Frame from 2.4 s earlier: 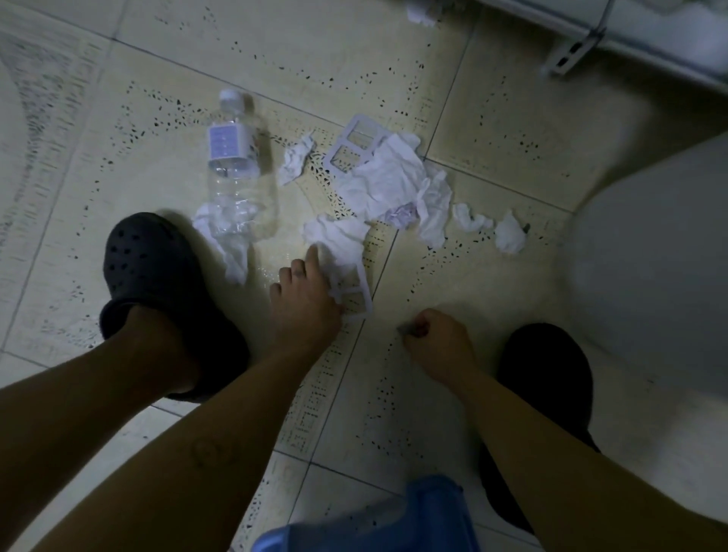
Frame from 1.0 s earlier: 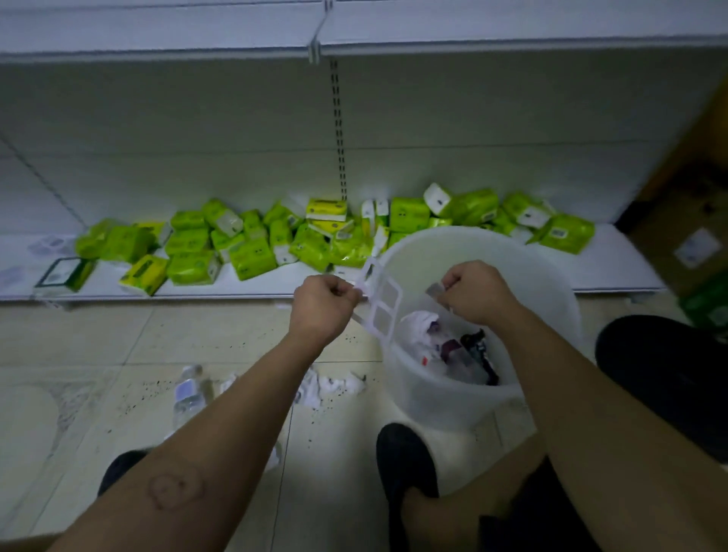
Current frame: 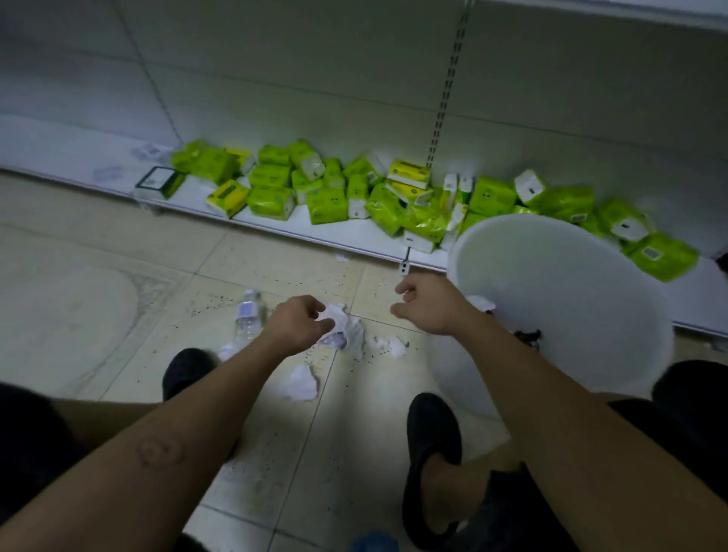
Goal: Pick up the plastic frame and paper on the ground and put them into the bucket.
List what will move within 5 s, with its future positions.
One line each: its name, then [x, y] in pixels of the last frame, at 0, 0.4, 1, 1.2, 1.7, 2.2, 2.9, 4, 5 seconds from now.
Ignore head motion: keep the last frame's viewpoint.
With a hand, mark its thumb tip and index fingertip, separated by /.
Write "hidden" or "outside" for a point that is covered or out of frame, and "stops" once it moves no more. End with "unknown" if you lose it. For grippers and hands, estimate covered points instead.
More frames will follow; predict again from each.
crumpled white tissue: [227, 352] [227, 352] [234, 350] [263, 360] [308, 309] [475, 252] hidden hidden hidden
crumpled white tissue: [300, 382] [300, 382] [307, 408] [315, 411] [356, 327] [520, 274] hidden hidden hidden
large white tissue sheet: [334, 320] [334, 320] [334, 320] [334, 320] [334, 320] [334, 320] [334, 320] [334, 320] [344, 283]
small white tissue wad: [397, 346] [397, 346] [397, 346] [397, 346] [397, 346] [397, 346] [397, 346] [397, 346] [399, 266]
left hand: [331, 320]/[321, 307] [285, 371]/[275, 364] [258, 378]/[254, 370] [273, 373]/[281, 369] [294, 308]/[294, 313] [463, 255]/[453, 258] [398, 296]/[382, 275] [322, 357]/[319, 340] [326, 245]/[330, 247]
right hand: [390, 308]/[397, 294] [332, 352]/[339, 354] [291, 411]/[287, 383] [307, 405]/[303, 374] [357, 306]/[356, 306] [554, 279]/[555, 283] [453, 291]/[458, 262] [376, 366]/[384, 349] [391, 269]/[394, 264]

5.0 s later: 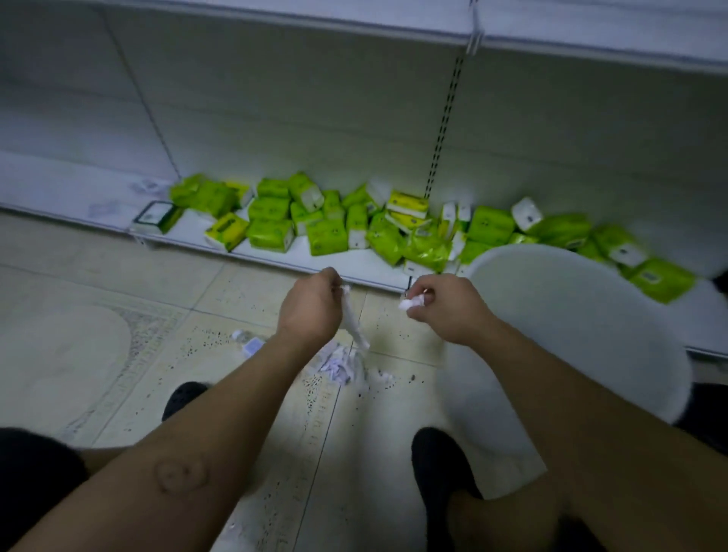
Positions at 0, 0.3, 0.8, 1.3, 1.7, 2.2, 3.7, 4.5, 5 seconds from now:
large white tissue sheet: [353, 320] [441, 315] [526, 338] [535, 374] hidden hidden hidden hidden hidden
small white tissue wad: [411, 303] [526, 297] [584, 313] hidden hidden hidden hidden hidden hidden
crumpled printed paper: [336, 369] [336, 369] [336, 369] [336, 369] [336, 369] [336, 369] [404, 298] [491, 343] [491, 343]
long crumpled white tissue: [357, 371] [357, 371] [357, 371] [357, 371] [357, 371] [357, 371] [443, 311] hidden hidden
left hand: [336, 284]/[339, 285] [435, 263]/[432, 258] [527, 309]/[532, 293] [466, 325]/[457, 297] [336, 350]/[325, 324] [325, 381]/[318, 370] [403, 301]/[397, 291] [453, 327]/[443, 306] [291, 357]/[278, 342]
right hand: [405, 307]/[407, 302] [525, 305]/[527, 300] [585, 330]/[586, 300] [516, 333]/[520, 296] [381, 351]/[383, 314] [354, 393]/[362, 381] [452, 306]/[454, 301] [483, 324]/[487, 279] [334, 366]/[330, 338]

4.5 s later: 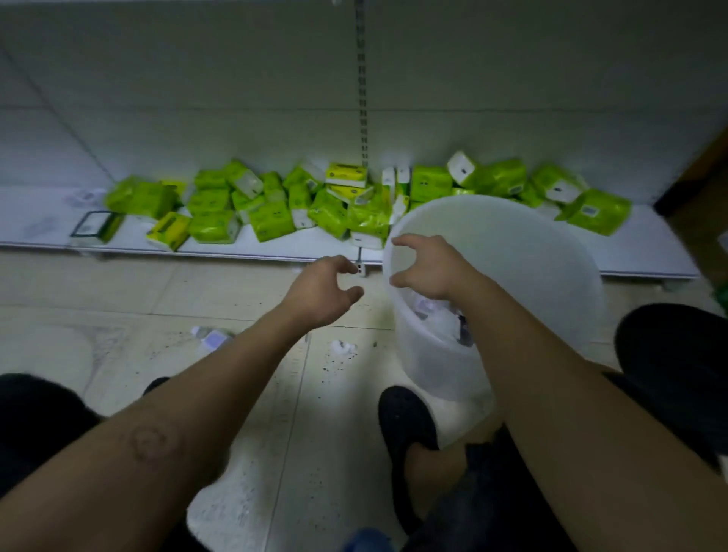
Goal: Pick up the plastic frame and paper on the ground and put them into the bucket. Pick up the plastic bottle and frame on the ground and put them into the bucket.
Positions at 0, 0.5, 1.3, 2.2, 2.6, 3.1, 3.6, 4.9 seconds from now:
clear plastic bottle: [214, 339] [214, 339] [219, 341] [229, 267] [331, 214] [449, 274] hidden hidden
white plastic grid frame: [276, 333] [276, 333] [278, 331] [300, 276] [421, 237] hidden hidden hidden
small white tissue scrap: [249, 334] [249, 334] [249, 334] [249, 334] [249, 334] [249, 334] [249, 334] [263, 352]
left hand: [363, 287]/[355, 269] [215, 342]/[206, 330] [250, 339]/[216, 355] [254, 290]/[228, 291] [354, 260]/[324, 247] [456, 270]/[410, 248] [348, 293]/[327, 272] [259, 357]/[265, 355]
right hand: [389, 279]/[393, 236] [259, 344]/[258, 318] [270, 340]/[283, 343] [314, 280]/[316, 280] [448, 245]/[448, 253] [515, 258]/[524, 259] [381, 261]/[391, 247] [294, 351]/[293, 347]

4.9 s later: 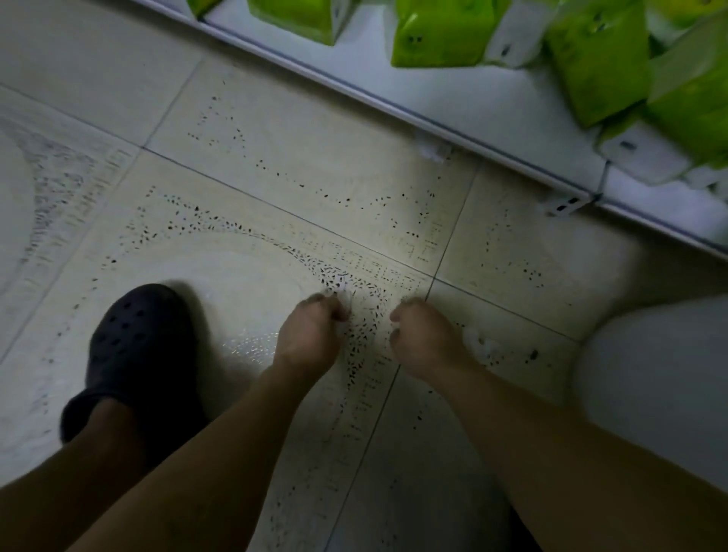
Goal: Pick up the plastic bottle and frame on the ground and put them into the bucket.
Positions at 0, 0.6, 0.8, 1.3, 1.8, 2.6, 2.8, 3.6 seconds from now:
small white tissue scrap: [340, 303] [426, 338] outside hidden hidden hidden hidden hidden
small white tissue strip: [405, 303] [623, 343] outside outside hidden hidden hidden hidden
curled white tissue scrap: [480, 345] [480, 345] [480, 345] [480, 345] [480, 345] [480, 345] [483, 345] [497, 346]
tiny dark scrap: [533, 355] [533, 355] [533, 355] [533, 355] [533, 355] [533, 355] [536, 357] [548, 364]
left hand: [334, 313]/[343, 309] [426, 340]/[433, 347] unknown
right hand: [401, 331]/[396, 315] [682, 311]/[688, 284] unknown

